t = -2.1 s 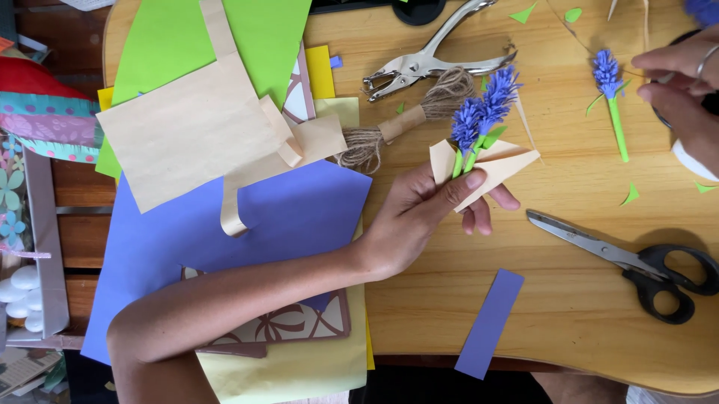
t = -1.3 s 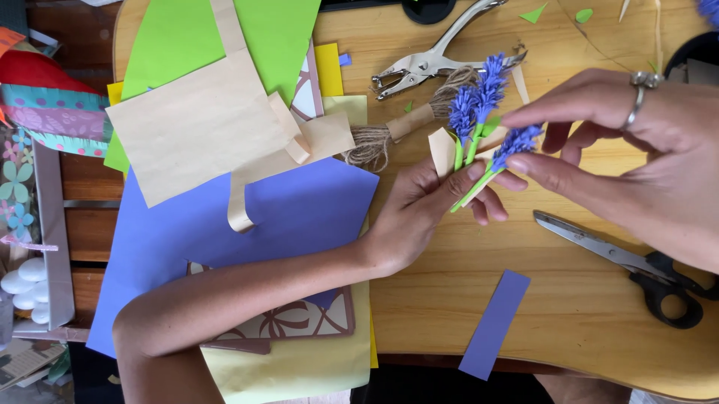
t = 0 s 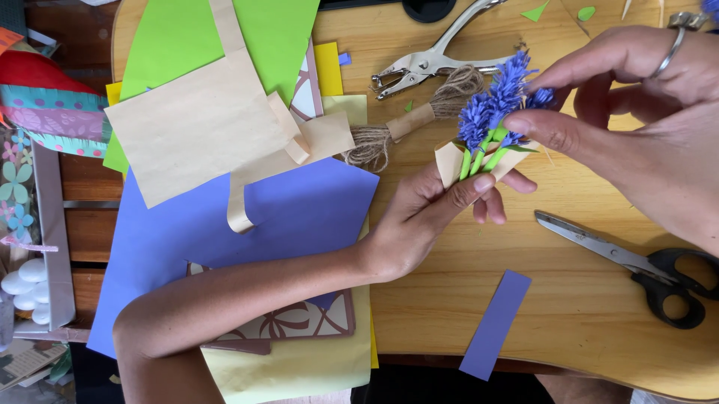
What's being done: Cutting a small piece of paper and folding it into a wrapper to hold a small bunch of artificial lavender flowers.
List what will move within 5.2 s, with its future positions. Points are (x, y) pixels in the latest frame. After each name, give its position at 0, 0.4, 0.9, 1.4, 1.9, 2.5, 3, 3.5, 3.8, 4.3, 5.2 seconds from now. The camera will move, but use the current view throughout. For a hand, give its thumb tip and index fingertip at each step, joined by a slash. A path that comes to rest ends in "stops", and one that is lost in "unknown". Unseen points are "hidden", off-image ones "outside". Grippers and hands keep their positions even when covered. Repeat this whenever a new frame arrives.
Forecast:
beige paper wrapper: (485, 165) (481, 160) (471, 153) (483, 147) (517, 127) (505, 140) (502, 145) (486, 131) (488, 141) (507, 137) (496, 129)
bunch of paper lavender: (490, 113) (473, 107) (459, 101) (474, 95) (518, 69) (501, 85) (488, 91) (461, 78) (461, 93) (513, 80) (500, 69)
single paper lavender sprig: (517, 132) (498, 117) (483, 112) (499, 102) (540, 80) (523, 99) (512, 102) (487, 84) (484, 108) hidden hidden
left hand: (484, 179)/(518, 170) (478, 170)/(499, 189) (470, 166)/(500, 149) (479, 165)/(487, 177) (481, 170)/(503, 158) (478, 172)/(484, 152) (489, 177)/(494, 170) (480, 154)/(479, 154) (486, 170)/(490, 156) (480, 165)/(490, 141) (487, 163)/(498, 156)
right hand: (510, 122)/(540, 89) (579, 110)/(555, 74) (469, 195)/(464, 173) (470, 185)/(467, 169) (496, 167)/(487, 152) (489, 176)/(476, 167) (488, 190)/(478, 183) (495, 181)/(492, 155) (476, 180)/(499, 165) (499, 169)/(503, 161) (483, 189)/(490, 162)

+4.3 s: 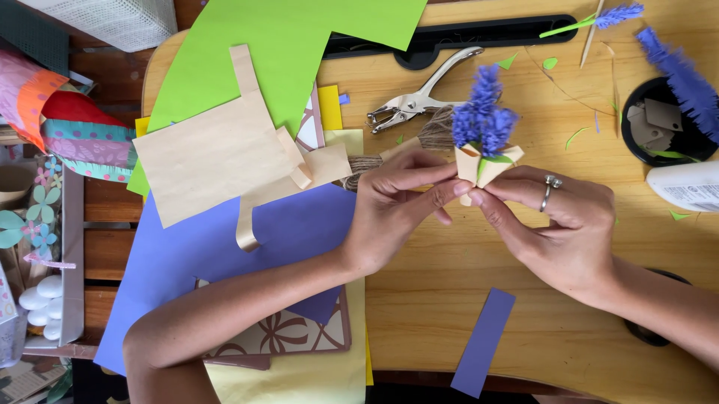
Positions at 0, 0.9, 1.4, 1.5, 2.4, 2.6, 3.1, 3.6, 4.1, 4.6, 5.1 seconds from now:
beige paper wrapper: (481, 167) (472, 160) (479, 159) (482, 161) (477, 167) (485, 166) (479, 161) (465, 165) (491, 183) (512, 174) (507, 198)
bunch of paper lavender: (483, 121) (472, 112) (478, 118) (487, 116) (476, 115) (481, 118) (476, 111) (466, 113) (502, 141) (525, 120) (511, 138)
left hand: (458, 190)/(465, 171) (464, 189)/(474, 183) (466, 191)/(479, 176) (470, 196)/(478, 182) (462, 193)/(466, 173) (461, 197)/(475, 175) (464, 186)/(471, 172) (461, 187)/(458, 182) (472, 205)/(469, 191) (474, 209)/(510, 213) (479, 227)/(501, 226)
right hand: (477, 194)/(480, 187) (464, 211)/(469, 188) (469, 199)/(480, 187) (472, 200)/(480, 183) (467, 203)/(474, 180) (472, 195)/(476, 176) (472, 195)/(477, 183) (468, 203)/(477, 185) (474, 197)/(482, 189) (506, 180)/(505, 172) (492, 209)/(489, 203)

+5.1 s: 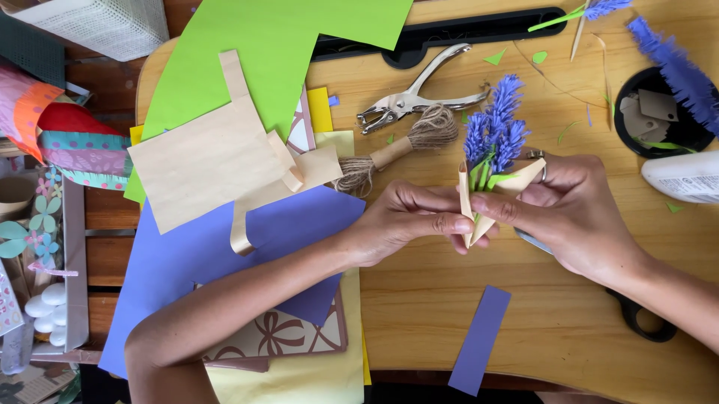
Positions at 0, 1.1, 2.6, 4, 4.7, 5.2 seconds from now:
beige paper wrapper: (492, 195) (487, 202) (484, 199) (448, 166) (440, 169) (430, 171)
bunch of paper lavender: (494, 135) (482, 146) (486, 155) (437, 123) (422, 131) (407, 146)
left hand: (464, 225)/(487, 224) (465, 236)/(485, 228) (465, 218)/(465, 242) (450, 184)/(458, 192) (446, 186)/(446, 203) (444, 186)/(444, 197)
right hand: (478, 207)/(474, 200) (487, 213)/(485, 137) (490, 197)/(484, 113) (472, 197)/(456, 181) (441, 222)/(453, 181) (450, 198)/(456, 185)

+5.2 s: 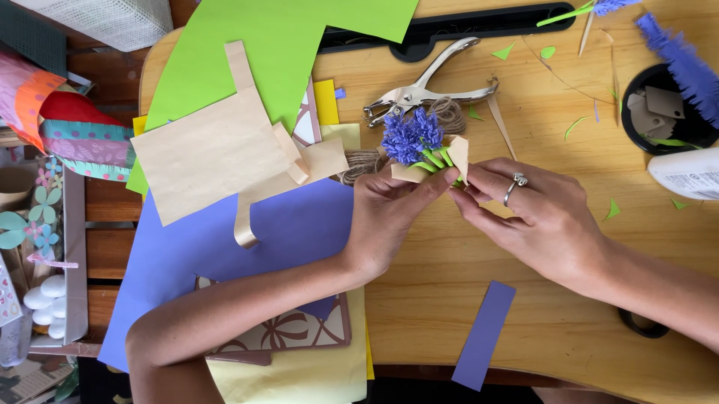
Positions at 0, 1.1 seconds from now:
beige paper wrapper: (436, 164) (458, 169)
bunch of paper lavender: (413, 138) (425, 149)
left hand: (450, 179)/(450, 190) (464, 198)/(465, 186)
right hand: (455, 192)/(461, 178) (477, 196)/(483, 183)

